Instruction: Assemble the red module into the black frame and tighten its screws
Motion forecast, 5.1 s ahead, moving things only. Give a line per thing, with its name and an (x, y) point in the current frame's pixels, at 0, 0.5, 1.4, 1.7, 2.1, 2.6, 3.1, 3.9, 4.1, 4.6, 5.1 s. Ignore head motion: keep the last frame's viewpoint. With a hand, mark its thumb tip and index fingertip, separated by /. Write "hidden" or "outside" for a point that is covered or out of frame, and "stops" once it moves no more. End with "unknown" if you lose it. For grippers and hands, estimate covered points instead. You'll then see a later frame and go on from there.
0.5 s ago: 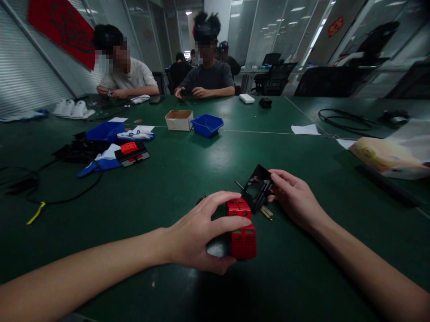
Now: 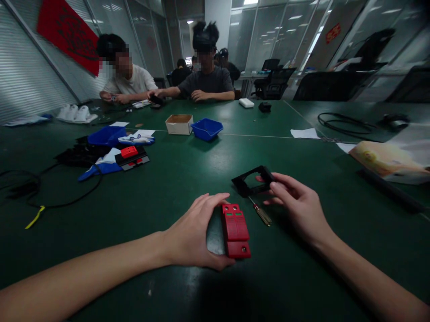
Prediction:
red module: (235, 231) (234, 224) (234, 227) (234, 234) (235, 235) (230, 233) (236, 225) (233, 238) (229, 270) (234, 284) (219, 210)
black plastic frame: (253, 182) (233, 230) (233, 229) (233, 233) (234, 232) (233, 230) (228, 226) (229, 220) (230, 251) (235, 262) (218, 194)
small black clamp bracket: (201, 206) (201, 206) (201, 206) (201, 206) (201, 206) (201, 206) (201, 206) (201, 206) (201, 206) (201, 206) (229, 233)
left hand: (230, 270)/(231, 197) (228, 269)/(234, 202) (229, 265)/(231, 199) (223, 258)/(235, 206) (225, 260)/(235, 206) (224, 258)/(232, 218) (220, 243)/(232, 212) (226, 261)/(234, 214) (219, 306)/(240, 246) outside/(244, 258) (224, 247)/(222, 194)
right hand: (271, 184)/(266, 175) (254, 266)/(237, 250) (245, 265)/(241, 207) (243, 258)/(241, 205) (243, 258)/(243, 204) (241, 267)/(243, 220) (257, 252)/(254, 233) (254, 261)/(242, 241) (250, 216)/(243, 213) (211, 205)/(209, 207) (246, 228)/(243, 228)

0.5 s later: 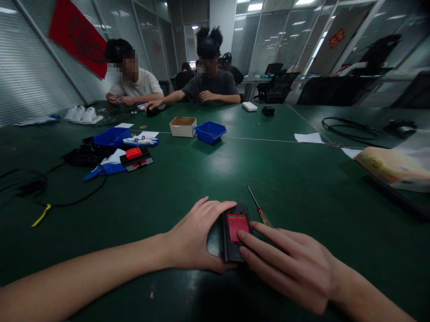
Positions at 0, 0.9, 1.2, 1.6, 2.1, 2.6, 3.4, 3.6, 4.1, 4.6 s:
red module: (237, 228) (238, 230) (238, 238) (239, 239) (234, 237) (240, 229) (237, 242) (233, 274) (238, 288) (223, 213)
black plastic frame: (236, 233) (237, 233) (237, 237) (237, 236) (237, 234) (232, 229) (233, 223) (233, 255) (238, 266) (222, 197)
small black clamp bracket: (204, 208) (204, 208) (204, 208) (204, 208) (204, 208) (204, 208) (204, 208) (204, 208) (204, 208) (233, 237)
left hand: (231, 273)/(237, 205) (232, 269)/(234, 203) (226, 262)/(238, 209) (228, 264)/(239, 209) (227, 262)/(236, 222) (223, 246)/(235, 216) (229, 265)/(238, 218) (222, 311)/(244, 250) outside/(248, 263) (227, 250)/(225, 197)
right hand: (258, 271)/(240, 254) (248, 269)/(245, 211) (246, 262)/(244, 208) (246, 263)/(247, 207) (244, 272)/(248, 223) (260, 256)/(258, 238) (258, 266)/(246, 245) (254, 220)/(246, 217) (214, 208)/(212, 210) (250, 232)/(246, 232)

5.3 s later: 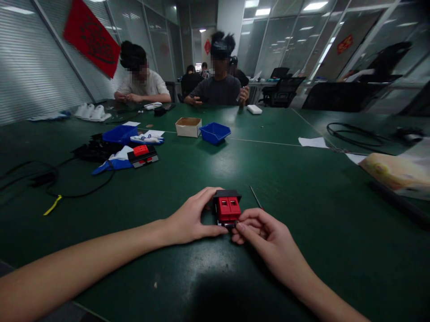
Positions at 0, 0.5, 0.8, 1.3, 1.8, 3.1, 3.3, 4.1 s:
red module: (228, 209) (227, 208) (228, 208) (227, 209) (216, 198) stops
black plastic frame: (227, 194) (226, 194) (227, 193) (225, 194) (211, 182) stops
screwdriver: (259, 203) (259, 203) (259, 203) (259, 203) (257, 211) (257, 233) (257, 234) (260, 237)
small black clamp bracket: (228, 225) (229, 223) (230, 222) (229, 223) (219, 204) stops
left hand: (229, 236)/(227, 194) (228, 230)/(228, 194) (228, 228)/(227, 194) (229, 231)/(228, 194) (221, 207)/(216, 190) stops
right hand: (237, 224)/(238, 223) (237, 227)/(239, 222) (237, 227)/(240, 230) (238, 226)/(238, 232) (267, 217)/(258, 210) (270, 251)/(249, 246) (268, 256)/(252, 250) (272, 257)/(260, 256)

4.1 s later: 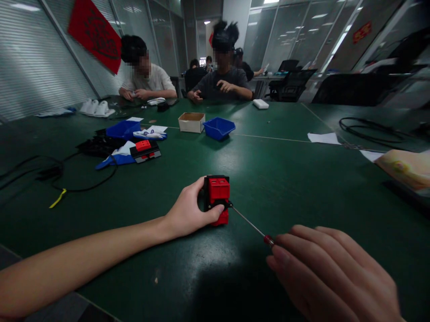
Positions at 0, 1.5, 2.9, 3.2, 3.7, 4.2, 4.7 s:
black plastic frame: (213, 180) (217, 181) (221, 183) stops
screwdriver: (266, 239) (257, 249) hidden (244, 259) (246, 257) (250, 257) (247, 263)
small black clamp bracket: (222, 203) (222, 209) (226, 212) stops
left hand: (224, 207)/(220, 188) (223, 214)/(220, 176) (227, 218)/(224, 181) stops
right hand: (279, 259)/(266, 257) (271, 267)/(258, 271) unknown

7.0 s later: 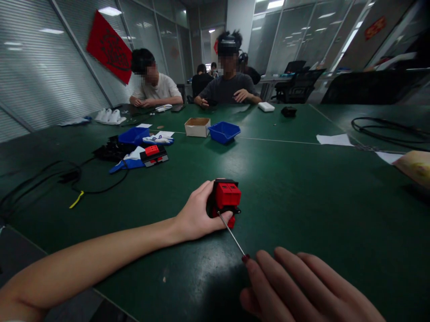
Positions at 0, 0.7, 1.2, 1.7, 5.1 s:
red module: (228, 199) (228, 200) (226, 197) (191, 159) (193, 146)
black plastic frame: (224, 182) (224, 183) (223, 180) (193, 153) (194, 142)
screwdriver: hidden hidden (252, 245) (244, 230) (280, 213)
black plastic frame: (153, 157) (153, 157) (153, 157) (153, 157) (161, 134)
left hand: (234, 214)/(230, 189) (234, 214)/(229, 193) (231, 210)/(227, 184) (190, 165)/(195, 149) (163, 135)/(162, 133)

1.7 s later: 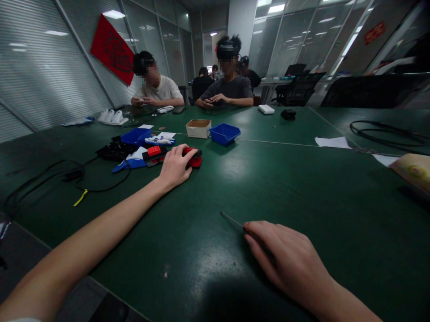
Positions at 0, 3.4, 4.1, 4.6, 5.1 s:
red module: (193, 159) (194, 147) stops
black plastic frame: (194, 154) (195, 143) stops
screwdriver: (243, 227) (277, 211) stops
white and red module: (155, 155) (155, 155) (155, 155) (170, 152) (220, 202)
black plastic frame: (154, 157) (164, 135) (245, 225) stops
left hand: (191, 166)/(196, 150) (166, 136)/(165, 134) (198, 162)/(190, 147) (179, 150)/(173, 143) (222, 184)/(218, 176)

